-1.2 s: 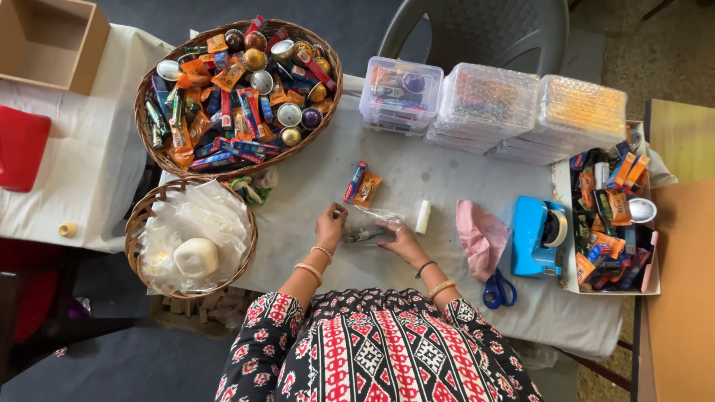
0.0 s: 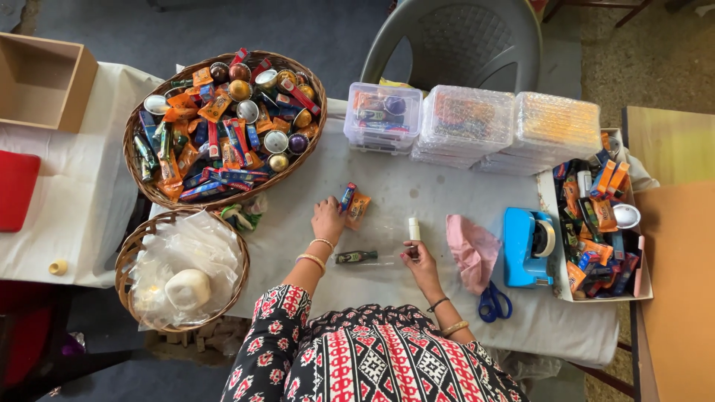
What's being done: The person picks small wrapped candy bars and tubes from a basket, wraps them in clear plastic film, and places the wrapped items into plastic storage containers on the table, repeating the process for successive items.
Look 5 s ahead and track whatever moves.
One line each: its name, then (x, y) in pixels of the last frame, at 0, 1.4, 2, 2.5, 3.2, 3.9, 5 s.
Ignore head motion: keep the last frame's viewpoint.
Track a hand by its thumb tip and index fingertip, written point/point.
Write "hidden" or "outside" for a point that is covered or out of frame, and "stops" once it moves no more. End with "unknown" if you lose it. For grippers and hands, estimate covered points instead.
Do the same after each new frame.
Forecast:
small blue and red box: (347, 198) (371, 243) (359, 244) stops
orange candy packet: (357, 209) (357, 209) (357, 209) (357, 209) (357, 209) (376, 198) (400, 235)
left hand: (348, 211)/(337, 205) (344, 262)/(335, 234) (343, 265)/(342, 237) (344, 267)/(343, 239) (348, 271)/(340, 235) stops
right hand: (400, 255)/(404, 243) (394, 242)/(394, 236) (381, 246)/(376, 237) (375, 252)/(375, 242) (413, 207)/(412, 204) (378, 204)/(386, 195) (414, 234)/(411, 228)

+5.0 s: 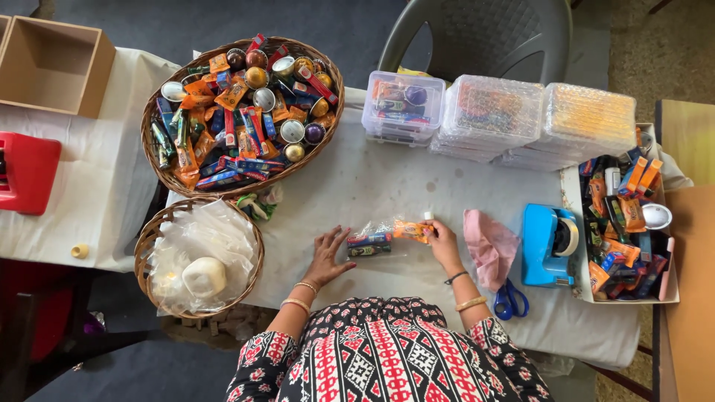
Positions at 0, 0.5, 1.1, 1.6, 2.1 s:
orange candy packet: (411, 230) (383, 220) (356, 225) (364, 223) (364, 223)
small white tube: (428, 217) (428, 217) (428, 217) (427, 221) (412, 228)
right hand: (425, 229)/(422, 224) (396, 222)/(401, 209) (392, 229)/(390, 210) (426, 236)/(433, 213) (417, 234)/(419, 221)

